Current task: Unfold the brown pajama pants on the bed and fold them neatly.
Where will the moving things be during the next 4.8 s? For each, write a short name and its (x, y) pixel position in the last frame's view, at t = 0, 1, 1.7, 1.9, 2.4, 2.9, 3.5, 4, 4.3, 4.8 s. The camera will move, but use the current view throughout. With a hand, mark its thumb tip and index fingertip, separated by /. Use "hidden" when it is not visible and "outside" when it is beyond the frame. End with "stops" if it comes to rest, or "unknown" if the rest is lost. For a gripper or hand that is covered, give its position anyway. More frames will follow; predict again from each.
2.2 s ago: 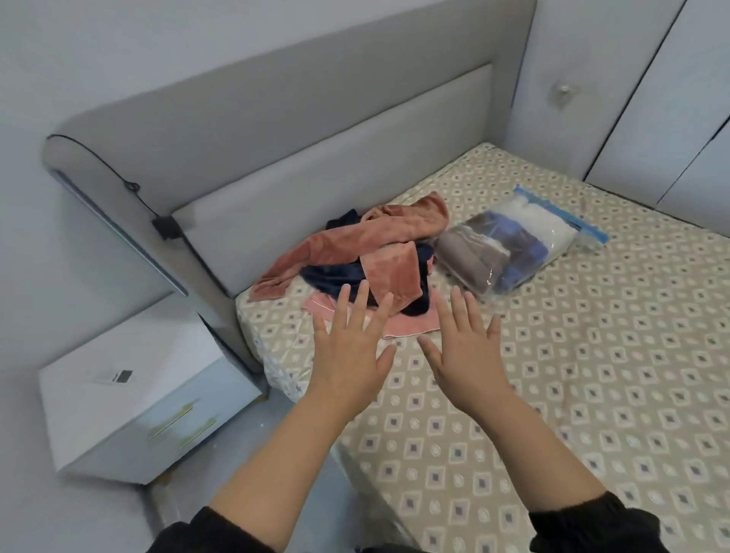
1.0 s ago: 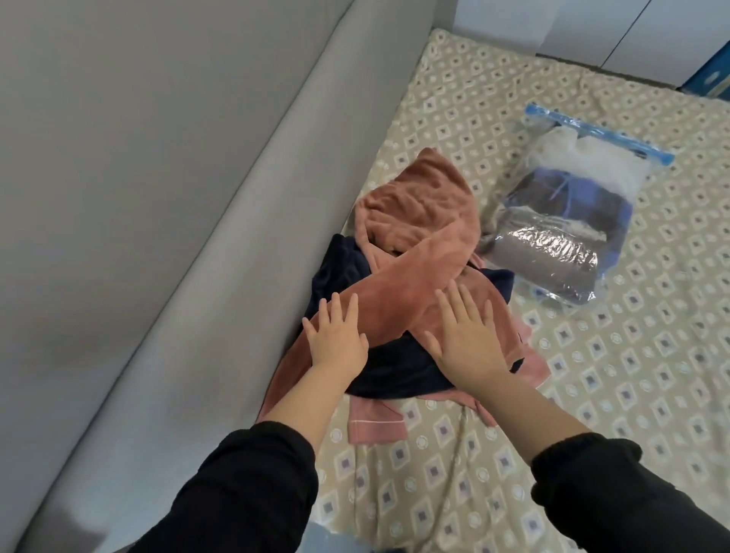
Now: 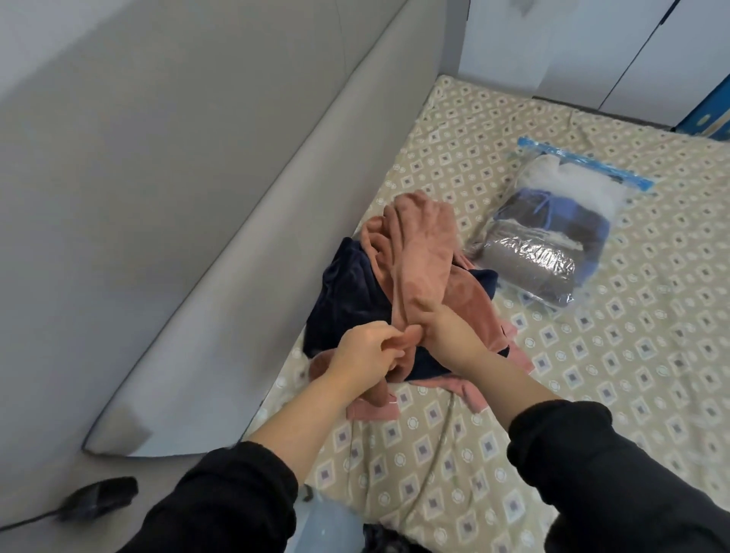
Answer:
brown fleece pajama pants: (420, 279) outside (608, 486) (604, 475) (601, 494) (615, 520) (641, 523) (629, 534) outside outside
left hand: (397, 349)/(402, 341) outside (564, 500)/(560, 467) (554, 493)/(549, 473) (553, 492)/(541, 496) outside/(622, 550) outside/(621, 545) outside outside (494, 531)/(508, 499)
right hand: (418, 336)/(405, 325) outside (587, 524)/(610, 495) (577, 512)/(586, 491) (594, 518)/(589, 527) outside outside outside outside outside

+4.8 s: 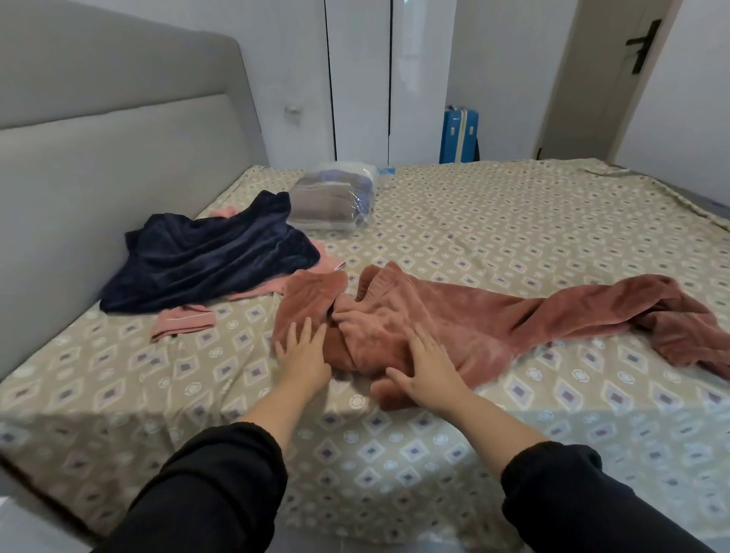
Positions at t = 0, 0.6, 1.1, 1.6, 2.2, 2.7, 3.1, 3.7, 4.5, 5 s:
brown fleece pajama pants: (439, 325) (438, 321) (472, 326) (470, 328) (413, 379) (378, 359) (290, 344) (334, 334) (339, 340) (352, 348)
left hand: (322, 361)/(323, 322) (412, 385)/(405, 391) (407, 318)/(427, 346) (346, 318)/(350, 323) (313, 356)/(306, 351) (283, 339)/(285, 336) (178, 344)/(163, 319) (324, 366)/(322, 344) (370, 387)/(361, 358) (366, 392)/(363, 358)
right hand: (384, 366)/(404, 321) (459, 291)/(441, 282) (484, 283)/(475, 286) (440, 388)/(446, 345) (389, 306)/(399, 301) (357, 270)/(355, 274) (227, 286)/(232, 261) (364, 368)/(368, 344) (428, 386)/(426, 399) (452, 412)/(449, 432)

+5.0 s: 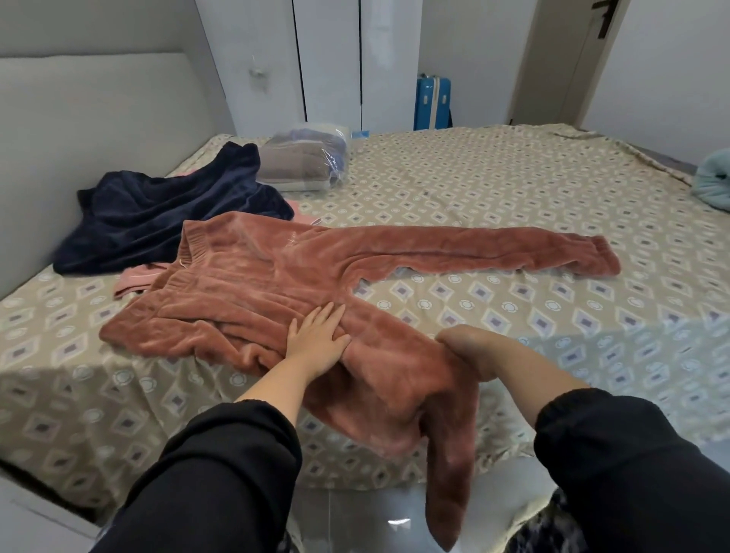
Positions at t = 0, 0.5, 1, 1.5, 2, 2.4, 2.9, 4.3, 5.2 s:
brown fleece pajama pants: (331, 291) (322, 284) (333, 285) (343, 289) (336, 293) (342, 293) (356, 291) (381, 282) (387, 284)
left hand: (347, 332)/(343, 301) (362, 298)/(371, 274) (390, 295)/(397, 292) (387, 292)/(404, 275) (463, 314)/(457, 292) (459, 313)/(454, 298) (473, 304)/(471, 288) (487, 304)/(485, 286) (501, 313)/(498, 290)
right hand: (433, 344)/(431, 362) (442, 300)/(449, 322) (471, 361)/(483, 355) (551, 277)/(527, 266) (551, 299)/(560, 316) (536, 368)/(554, 371) (594, 296)/(629, 282) (560, 301)/(564, 290) (687, 335)/(694, 348)

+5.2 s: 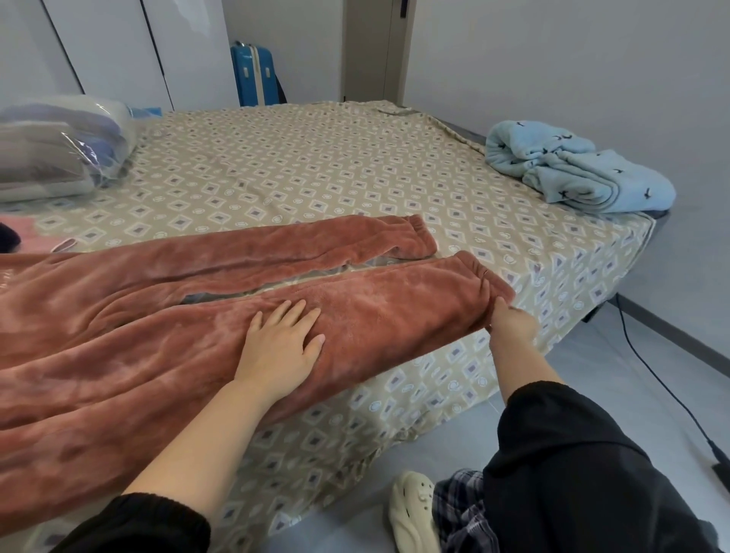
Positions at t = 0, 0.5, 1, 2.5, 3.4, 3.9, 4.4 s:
brown fleece pajama pants: (171, 325) (118, 345) (72, 353) (150, 336) (162, 326) (130, 339) (175, 319)
left hand: (322, 329)/(318, 299) (279, 343)/(273, 309) outside/(16, 380) (110, 302)/(93, 289) (126, 306)/(111, 284) (261, 279)/(261, 244) (318, 264)/(325, 240)
right hand: (493, 303)/(500, 312) (327, 311)/(330, 291) (184, 339)/(194, 310) (190, 268)/(187, 265) (252, 260)/(256, 243) (393, 224)/(397, 236) (424, 215)/(436, 206)

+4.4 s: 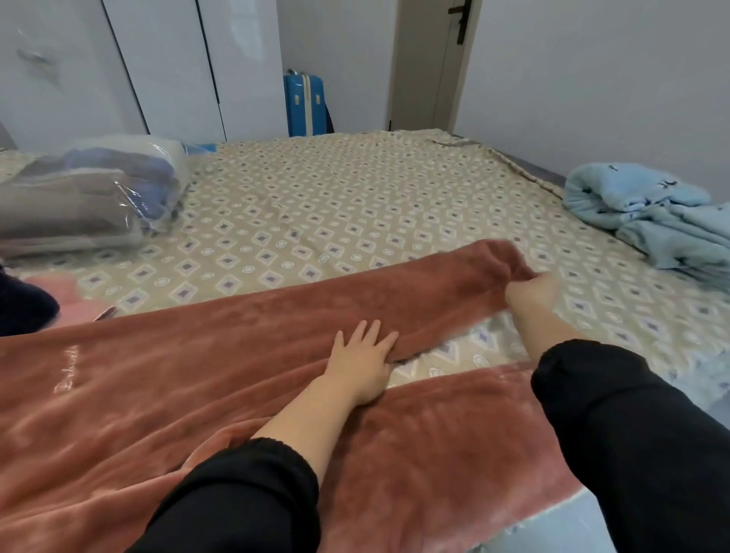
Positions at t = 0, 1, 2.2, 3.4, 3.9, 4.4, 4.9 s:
brown fleece pajama pants: (217, 416) (182, 462) outside outside outside (184, 484) (204, 465)
left hand: (387, 354)/(395, 320) (122, 537)/(108, 469) outside outside outside outside/(191, 517) outside/(225, 487)
right hand: (515, 291)/(529, 278) (248, 487)/(263, 429) outside outside outside (298, 464)/(310, 418) (339, 406)/(371, 426)

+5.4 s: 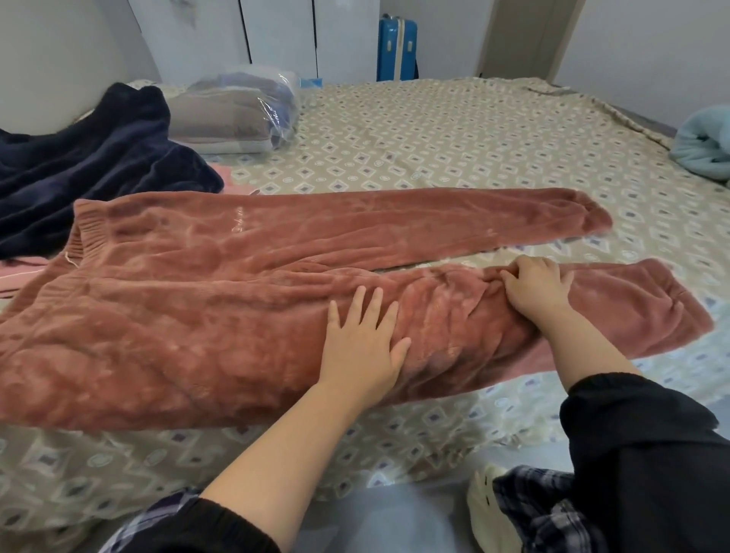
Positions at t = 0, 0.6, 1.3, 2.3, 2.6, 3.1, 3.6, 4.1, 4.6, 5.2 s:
brown fleece pajama pants: (314, 285) (337, 285) (360, 281) (362, 279) (353, 279) (344, 283) (307, 276) (298, 278) (313, 277) (313, 277)
left hand: (406, 331)/(395, 292) (487, 314)/(462, 277) (502, 304)/(482, 268) (493, 307)/(479, 273) (494, 311)/(479, 277) (288, 363)/(283, 322) (38, 384)/(18, 396) outside (234, 324)/(215, 288) (221, 268)/(199, 244)
right hand: (506, 271)/(512, 273) (568, 256)/(586, 248) (645, 261)/(675, 270) (535, 285)/(536, 265) (545, 284)/(558, 262) (380, 298)/(389, 267) (293, 320)/(302, 286) (261, 336)/(265, 303) (293, 316)/(301, 278) (283, 215)/(292, 190)

